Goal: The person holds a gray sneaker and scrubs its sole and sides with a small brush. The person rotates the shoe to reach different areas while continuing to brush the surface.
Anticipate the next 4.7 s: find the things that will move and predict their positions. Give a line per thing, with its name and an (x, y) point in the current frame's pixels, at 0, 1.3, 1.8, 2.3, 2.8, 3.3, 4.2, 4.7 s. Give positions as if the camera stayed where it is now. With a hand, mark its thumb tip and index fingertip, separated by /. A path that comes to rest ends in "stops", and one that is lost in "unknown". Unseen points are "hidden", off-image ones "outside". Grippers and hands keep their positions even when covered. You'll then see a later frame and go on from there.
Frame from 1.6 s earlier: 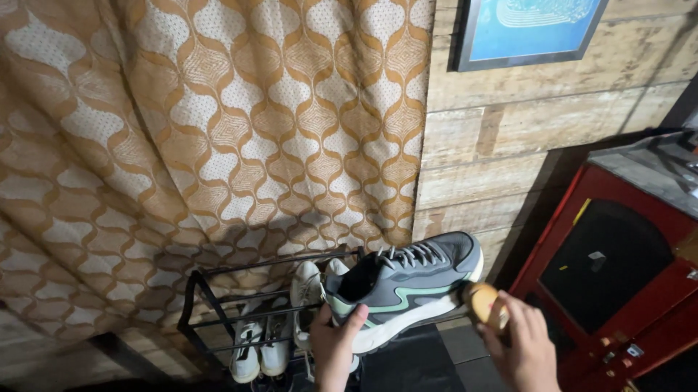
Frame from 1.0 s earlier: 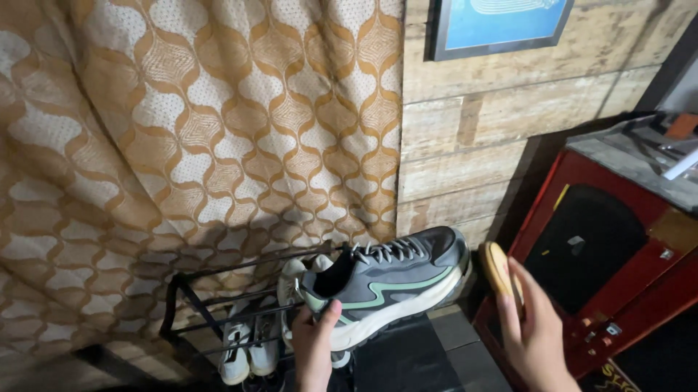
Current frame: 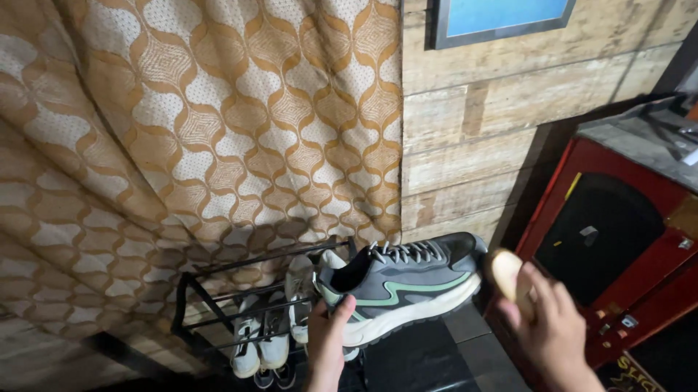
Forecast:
gray sneaker with green stripe: (399, 287) (426, 287) (441, 293) (442, 301) (416, 289) (376, 279) (369, 291) (370, 290)
small wooden shoe brush: (508, 279) (515, 269) (528, 272) (505, 252) (478, 257) (435, 324) (465, 320) (447, 336)
left hand: (350, 297)/(348, 284) (379, 304)/(375, 294) (406, 323)/(404, 301) (429, 345)/(412, 278) (418, 311)/(396, 293) (379, 295)/(357, 276) (372, 308)/(344, 283) (377, 320)/(360, 296)
right hand: (502, 304)/(530, 269) (524, 273)/(494, 264) (503, 270)/(479, 266) (480, 268)/(467, 259) (470, 264)/(484, 245) (429, 343)/(442, 297) (452, 335)/(476, 293) (433, 355)/(460, 308)

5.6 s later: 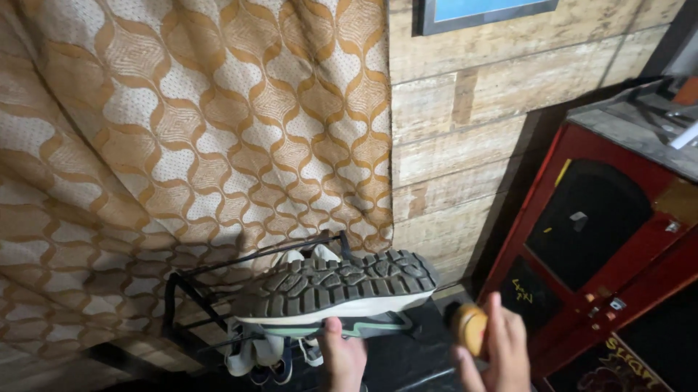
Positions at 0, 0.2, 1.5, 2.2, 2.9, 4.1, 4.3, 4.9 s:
gray sneaker with green stripe: (338, 294) (353, 302) (362, 293) (373, 294) (379, 292) (424, 343) (435, 333) (466, 336)
small wooden shoe brush: (470, 330) (457, 325) (443, 319) (461, 324) (471, 316) outside outside outside
left hand: (333, 322)/(332, 299) (341, 323)/(336, 299) (339, 299)/(360, 283) (354, 299)/(370, 282) (359, 296)/(356, 279) (403, 344)/(408, 339) (409, 337)/(422, 345) (454, 352)/(453, 332)
right hand: (456, 350)/(498, 298) (443, 343)/(478, 298) (436, 343)/(455, 296) (451, 345)/(475, 304) (463, 334)/(483, 298) outside/(519, 376) outside/(559, 391) outside

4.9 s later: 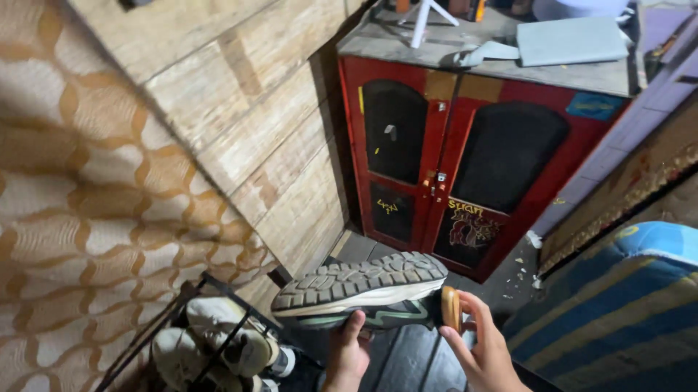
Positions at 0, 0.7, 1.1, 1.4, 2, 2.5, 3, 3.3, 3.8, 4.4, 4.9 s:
gray sneaker with green stripe: (362, 292) (378, 284) (390, 271) (422, 268) (440, 246) (446, 226) (433, 223) (430, 222) (427, 222) (431, 213) (430, 212)
small wooden shoe brush: (448, 311) (467, 298) (486, 296) (508, 288) (524, 268) (528, 251) (522, 237) (516, 238) (512, 234) (527, 218) (534, 217)
left hand: (359, 314)/(351, 294) (372, 306)/(362, 292) (393, 299)/(384, 289) (420, 285)/(408, 275) (440, 262)/(423, 247) (446, 244)/(428, 222) (430, 242)/(415, 226) (429, 242)/(415, 225) (424, 238)/(414, 225) (428, 229)/(417, 215) (429, 230)/(412, 215)
right hand: (444, 328)/(458, 293) (465, 314)/(475, 283) (479, 310)/(491, 281) (507, 297)/(514, 271) (519, 274)/(534, 253) (526, 258)/(536, 236) (522, 249)/(533, 226) (514, 253)/(529, 224) (505, 248)/(524, 221) (520, 232)/(537, 206) (528, 233)/(546, 204)

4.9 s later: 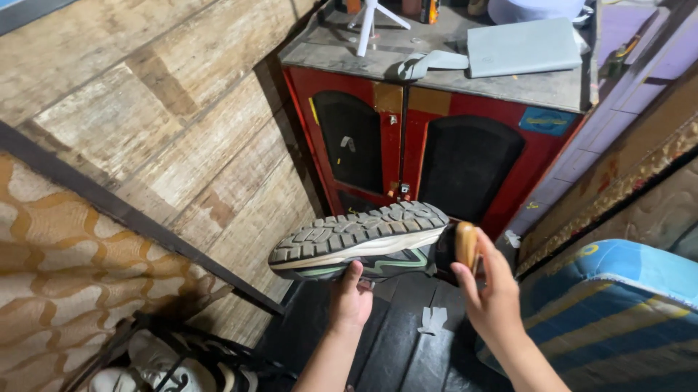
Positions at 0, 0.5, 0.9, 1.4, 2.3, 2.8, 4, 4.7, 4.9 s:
gray sneaker with green stripe: (361, 242) (355, 245) (354, 246) (354, 248) (345, 289) (303, 332) (237, 321) (250, 384) (255, 381)
small wooden shoe brush: (462, 249) (462, 252) (446, 259) (434, 268) (437, 285) (390, 300) (322, 279) (287, 258) (284, 272)
left hand: (356, 266)/(345, 244) (346, 267)/(340, 246) (341, 267)/(342, 255) (341, 271)/(342, 248) (327, 307)/(326, 296) (281, 362)/(287, 336) (255, 348)/(234, 327) outside outside
right hand: (456, 269)/(475, 233) (458, 263)/(476, 228) (438, 279)/(460, 238) (425, 290)/(447, 247) (438, 302)/(440, 260) (397, 315)/(388, 276) (321, 304)/(331, 254) (301, 266)/(282, 238) (298, 283)/(273, 249)

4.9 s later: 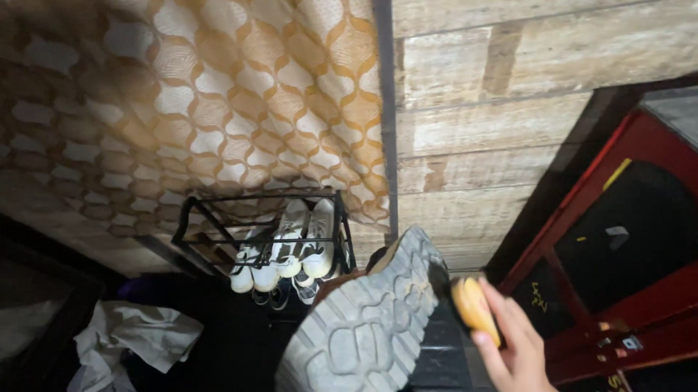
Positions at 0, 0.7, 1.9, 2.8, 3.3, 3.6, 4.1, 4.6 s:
gray sneaker with green stripe: (365, 318) (368, 299) (369, 286) (367, 292) (372, 289) (372, 289) (379, 286) (368, 279)
small wooden shoe brush: (474, 309) (448, 320) (454, 306) (475, 305) (464, 315) (466, 313) (477, 322) (478, 304)
left hand: outside/(339, 361) (404, 318)/(369, 288) (379, 291)/(358, 272) (335, 286)/(347, 268) (335, 286)/(366, 269) (330, 285)/(362, 268) (349, 286)/(359, 273) (357, 281)/(360, 289)
right hand: (476, 331)/(485, 285) (440, 349)/(467, 306) (452, 332)/(482, 291) (466, 326)/(495, 288) (453, 337)/(482, 294) (455, 335)/(481, 295) (459, 342)/(496, 304) (467, 326)/(501, 291)

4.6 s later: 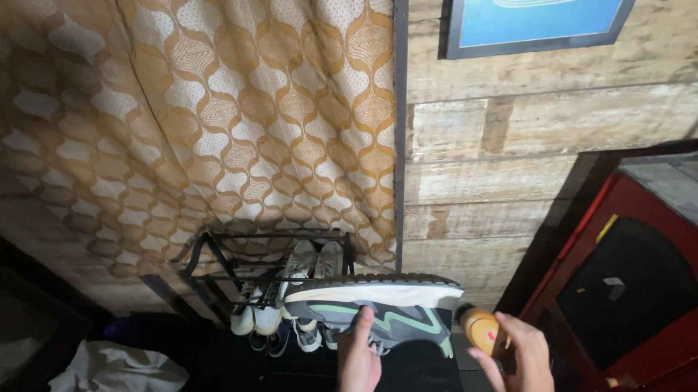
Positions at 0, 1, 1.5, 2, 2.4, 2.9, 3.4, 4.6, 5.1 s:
gray sneaker with green stripe: (375, 306) (373, 304) (363, 291) (356, 297) (360, 304) (374, 307) (354, 301) (408, 326) (425, 333)
small wooden shoe brush: (480, 330) (450, 326) (435, 327) (461, 318) (459, 323) (456, 328) (474, 325) (488, 333) (477, 359)
left hand: (365, 307)/(367, 316) (378, 308)/(364, 296) (383, 303)/(361, 287) (365, 312)/(332, 296) (375, 321)/(339, 301) (394, 329)/(373, 312) (368, 322)/(335, 295) (412, 328)/(399, 311) (413, 324)/(409, 315)
right hand: (470, 352)/(500, 317) (447, 351)/(466, 310) (430, 352)/(452, 311) (450, 341)/(477, 305) (447, 347)/(475, 313) (444, 353)/(472, 310) (466, 349)/(492, 307) (473, 347)/(479, 318) (463, 369)/(458, 343)

